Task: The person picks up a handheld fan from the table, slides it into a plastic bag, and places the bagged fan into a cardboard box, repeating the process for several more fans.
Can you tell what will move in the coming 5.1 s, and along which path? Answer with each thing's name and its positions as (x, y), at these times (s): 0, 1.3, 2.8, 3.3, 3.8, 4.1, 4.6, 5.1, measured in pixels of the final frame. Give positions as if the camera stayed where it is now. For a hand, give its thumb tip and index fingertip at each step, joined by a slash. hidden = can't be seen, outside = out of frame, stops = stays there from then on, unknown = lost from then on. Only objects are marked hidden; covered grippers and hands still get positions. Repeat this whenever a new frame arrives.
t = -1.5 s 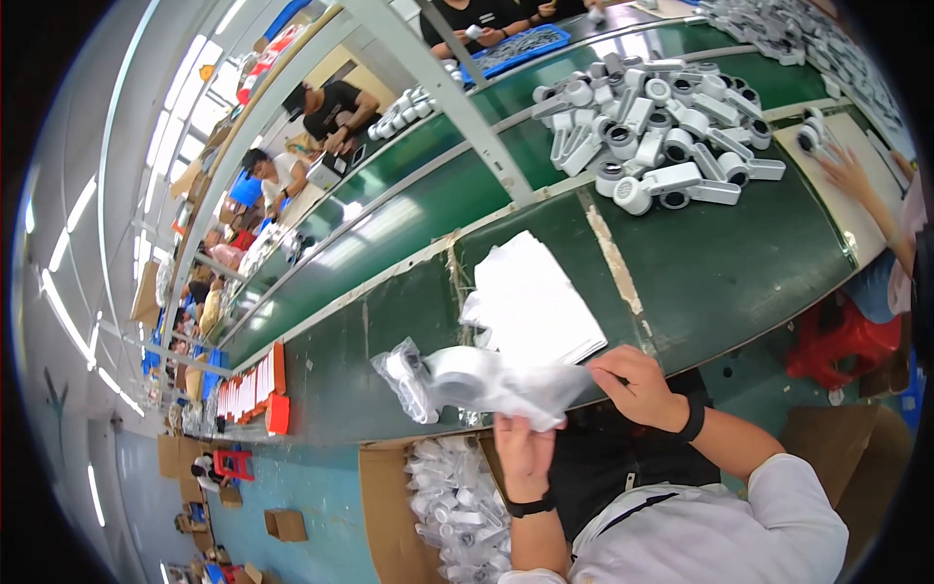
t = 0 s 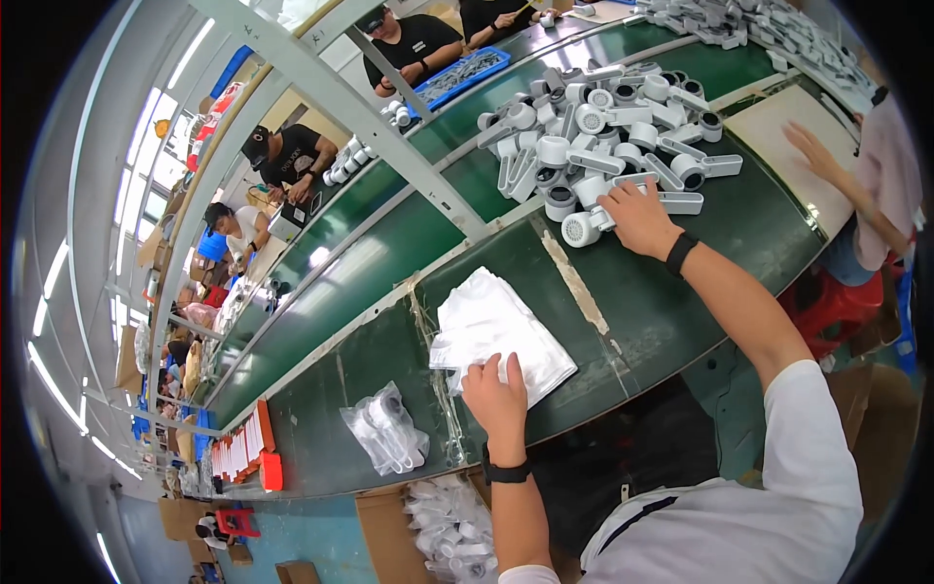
white handheld fan: (595, 223) (587, 334) (575, 369) (570, 375) (517, 387) (472, 408) (343, 475) (368, 453)
clear plastic bag: (479, 347) (555, 391) (560, 363) (562, 369) (523, 385) (486, 412) (343, 476) (368, 453)
left hand: (511, 362)/(498, 359) (521, 381)/(536, 380) (594, 396)/(591, 394) (574, 399)/(560, 380) (552, 412)/(554, 382) (521, 434)/(509, 413) (370, 485)/(366, 493) (380, 459)/(365, 468)
right hand: (620, 224)/(603, 199) (583, 367)/(581, 343) (580, 381)/(574, 360) (580, 381)/(579, 352) (593, 393)/(591, 385) (590, 410)/(584, 404) (586, 382)/(582, 379) (601, 366)/(597, 357)

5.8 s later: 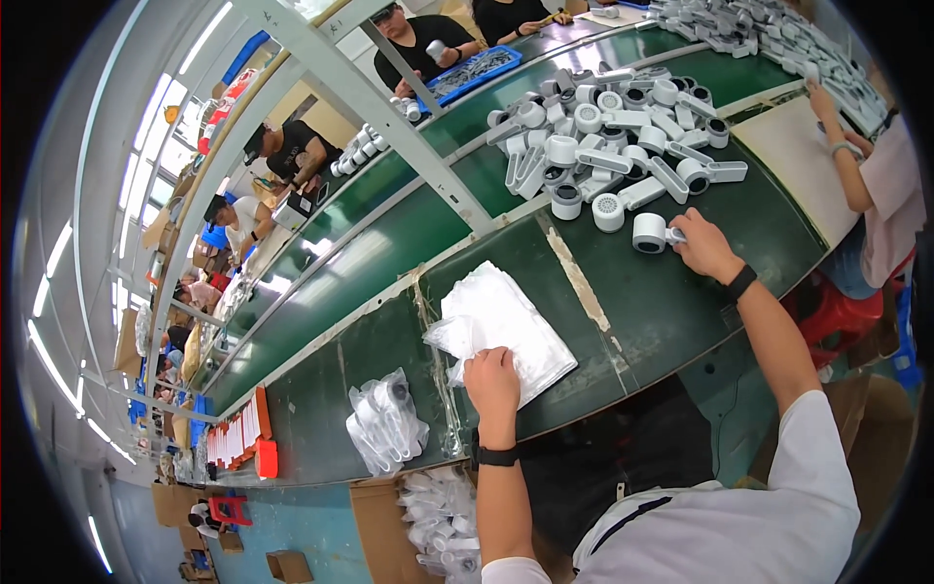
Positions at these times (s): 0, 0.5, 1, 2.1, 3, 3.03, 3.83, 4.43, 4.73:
white handheld fan: (661, 234) (643, 288) (552, 328) (560, 359) (591, 401) (590, 398) (578, 372) (367, 453) (340, 461)
clear plastic bag: (460, 339) (471, 339) (486, 347) (541, 402) (563, 383) (562, 382) (578, 375) (375, 452) (337, 460)
left hand: (508, 353)/(503, 350) (504, 353)/(502, 349) (502, 348)/(503, 345) (518, 383)/(518, 375) (542, 377)/(546, 373) (543, 379)/(547, 375) (579, 397)/(554, 367) (393, 460)/(392, 457) (357, 472)/(353, 478)
right hand: (679, 247)/(673, 225) (647, 308)/(644, 287) (546, 355)/(545, 337) (553, 404)/(552, 356) (616, 410)/(588, 364) (614, 409)/(587, 373) (582, 384)/(585, 341) (585, 392)/(582, 392) (587, 387)/(588, 385)

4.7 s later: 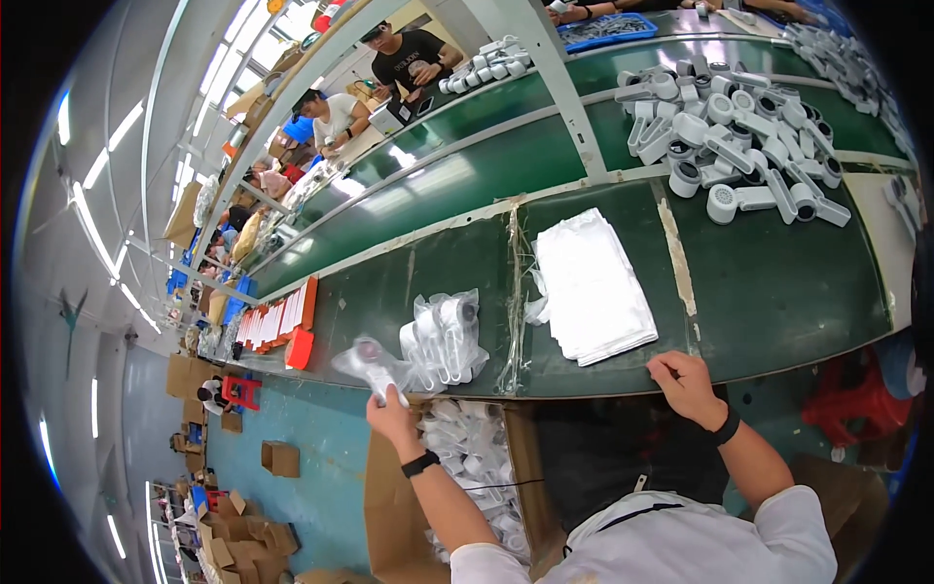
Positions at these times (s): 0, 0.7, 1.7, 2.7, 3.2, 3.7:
white handheld fan: (376, 369) (394, 348) stops
white handheld fan: (737, 201) (737, 201) (717, 218) (676, 323) (698, 311) (677, 390)
clear plastic bag: (374, 368) (394, 348) stops
clear plastic bag: hidden hidden (589, 300) (632, 340) (638, 339) (638, 354)
left hand: (390, 385)/(382, 390) (409, 375)/(395, 368) (598, 313)/(591, 306) (629, 346)/(617, 327) (620, 347)/(617, 333) (620, 330)/(621, 331)
right hand: (654, 366)/(653, 365) (652, 368)/(653, 367) (734, 236)/(734, 213) (651, 349)/(654, 327) (670, 335)/(675, 322) (682, 417)/(679, 346)

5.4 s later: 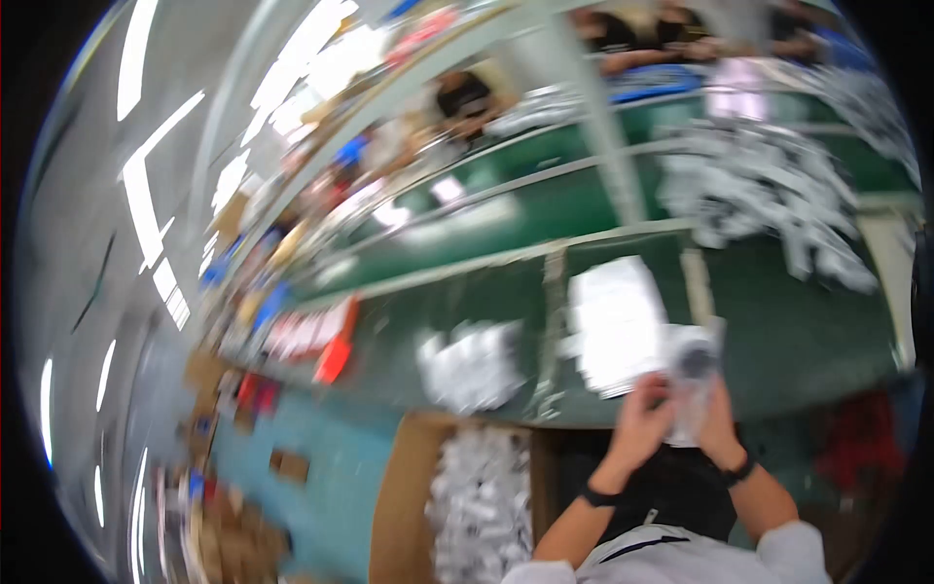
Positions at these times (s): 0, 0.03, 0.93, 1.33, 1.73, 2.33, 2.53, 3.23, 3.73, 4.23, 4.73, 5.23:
white handheld fan in clear bag: (477, 366) (477, 366) (477, 366) (477, 366) (477, 366) (477, 366) (477, 366) (490, 332) (496, 334) (499, 338) (426, 435) (445, 545)
white handheld fan in clear bag: (502, 361) (502, 361) (502, 361) (502, 361) (502, 361) (502, 361) (502, 361) (514, 310) (518, 308) (523, 313) (450, 404) (444, 528)
white handheld fan: (457, 371) (457, 371) (457, 371) (457, 371) (457, 371) (457, 371) (457, 371) (469, 344) (474, 342) (476, 346) (403, 434) (438, 559)
white handheld fan: (690, 377) (696, 379) (631, 369) (534, 390) (536, 343) (525, 335) (531, 339) (533, 335) (540, 327) (547, 336) (484, 438) (463, 542)
clear plastic bag: (457, 371) (457, 371) (457, 371) (457, 371) (457, 371) (457, 371) (457, 371) (469, 344) (474, 342) (476, 346) (403, 434) (438, 559)
clear plastic bag: (690, 377) (696, 379) (639, 371) (542, 389) (540, 347) (525, 335) (531, 339) (533, 335) (540, 327) (547, 336) (484, 438) (463, 542)
left hand: (676, 398)/(671, 378) (686, 402)/(684, 378) (620, 386)/(640, 383) (537, 403)/(543, 402) (530, 359)/(527, 377) (527, 355)/(508, 360) (527, 361)/(496, 356) (531, 360)/(500, 336) (533, 349)/(512, 340) (535, 359)/(516, 350) (478, 463)/(447, 456) (475, 549)/(454, 561)
right hand: (684, 394)/(689, 373) (694, 394)/(698, 376) (690, 406)/(684, 400) (694, 398)/(693, 393) (696, 399)/(696, 397) (699, 400)/(700, 399) (698, 400)/(699, 398) (706, 393)/(706, 394) (712, 385)/(712, 385) stops

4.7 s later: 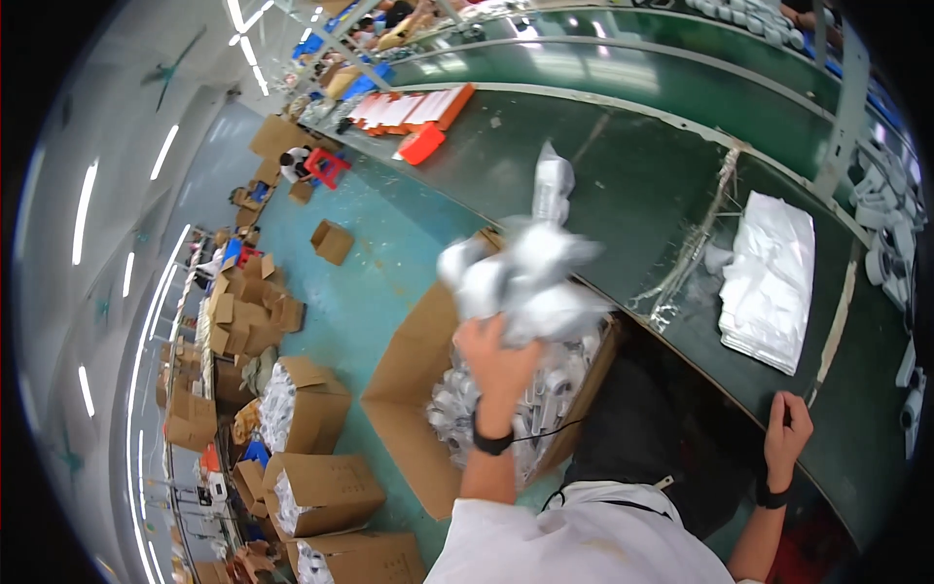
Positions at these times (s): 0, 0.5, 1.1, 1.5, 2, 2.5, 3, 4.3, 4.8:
white handheld fan in clear bag: (493, 286) (450, 403) hidden hidden hidden hidden hidden hidden hidden
white handheld fan in clear bag: (540, 260) (457, 386) hidden hidden hidden hidden hidden hidden hidden
white handheld fan: (466, 274) (437, 417) hidden hidden hidden hidden hidden hidden hidden
white handheld fan: (552, 185) (552, 185) (552, 185) (552, 185) (461, 282) (448, 423) hidden hidden hidden
white handheld fan: (555, 314) (469, 406) hidden hidden hidden hidden hidden hidden hidden
clear plastic bag: (466, 274) (437, 417) hidden hidden hidden hidden hidden hidden hidden
clear plastic bag: (552, 185) (552, 185) (552, 185) (552, 185) (461, 282) (448, 423) hidden hidden hidden
clear plastic bag: (555, 314) (469, 406) hidden hidden hidden hidden hidden hidden hidden
left hand: (535, 339)/(505, 318) (477, 419)/(451, 423) (507, 430)/(486, 423) (549, 219)/(512, 204) (461, 315)/(450, 309) (463, 439)/(458, 438) (509, 320)/(509, 311) (683, 283)/(681, 277) (756, 308)/(752, 298)

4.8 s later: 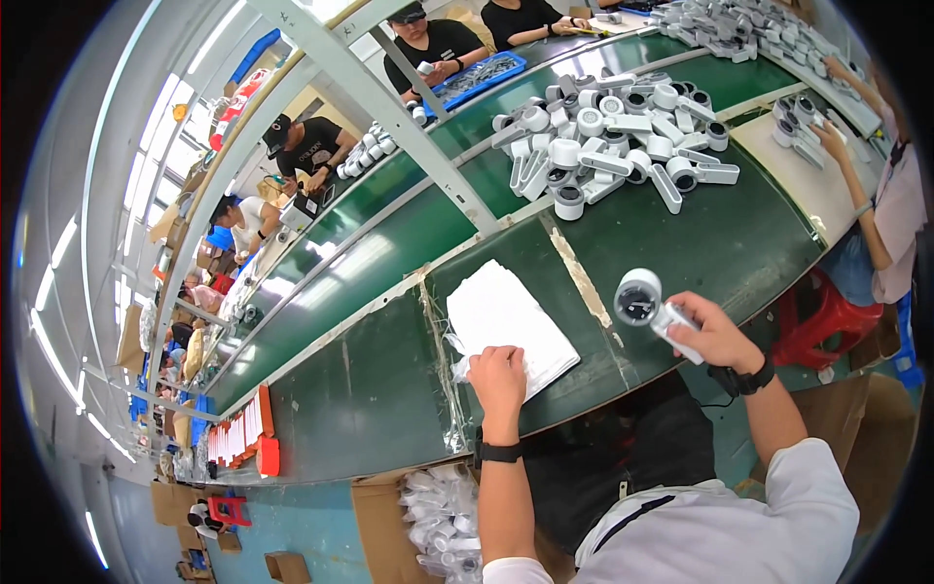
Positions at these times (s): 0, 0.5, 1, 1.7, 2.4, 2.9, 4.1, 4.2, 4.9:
white handheld fan: (652, 311) (631, 337) (623, 345) (593, 321) (601, 406) (587, 354) (466, 395) (446, 400) (400, 406)
clear plastic bag: (506, 330) (504, 333) (502, 338) (552, 383) (572, 366) (580, 348) (470, 395) (452, 400) (397, 406)
left hand: (520, 353)/(512, 352) (510, 351)/(506, 352) (502, 352)/(498, 351) (522, 379)/(530, 375) (557, 377)/(561, 375) (616, 393)/(614, 389) (487, 425)/(474, 404) (472, 426)/(456, 408) (485, 371)/(466, 356)
right hand: (670, 330)/(664, 310) (649, 358)/(641, 339) (641, 367)/(635, 347) (584, 370)/(595, 333) (630, 418)/(600, 363) (598, 380)/(599, 333) (598, 401)/(593, 393) (598, 402)/(593, 393) (719, 197)/(716, 165)

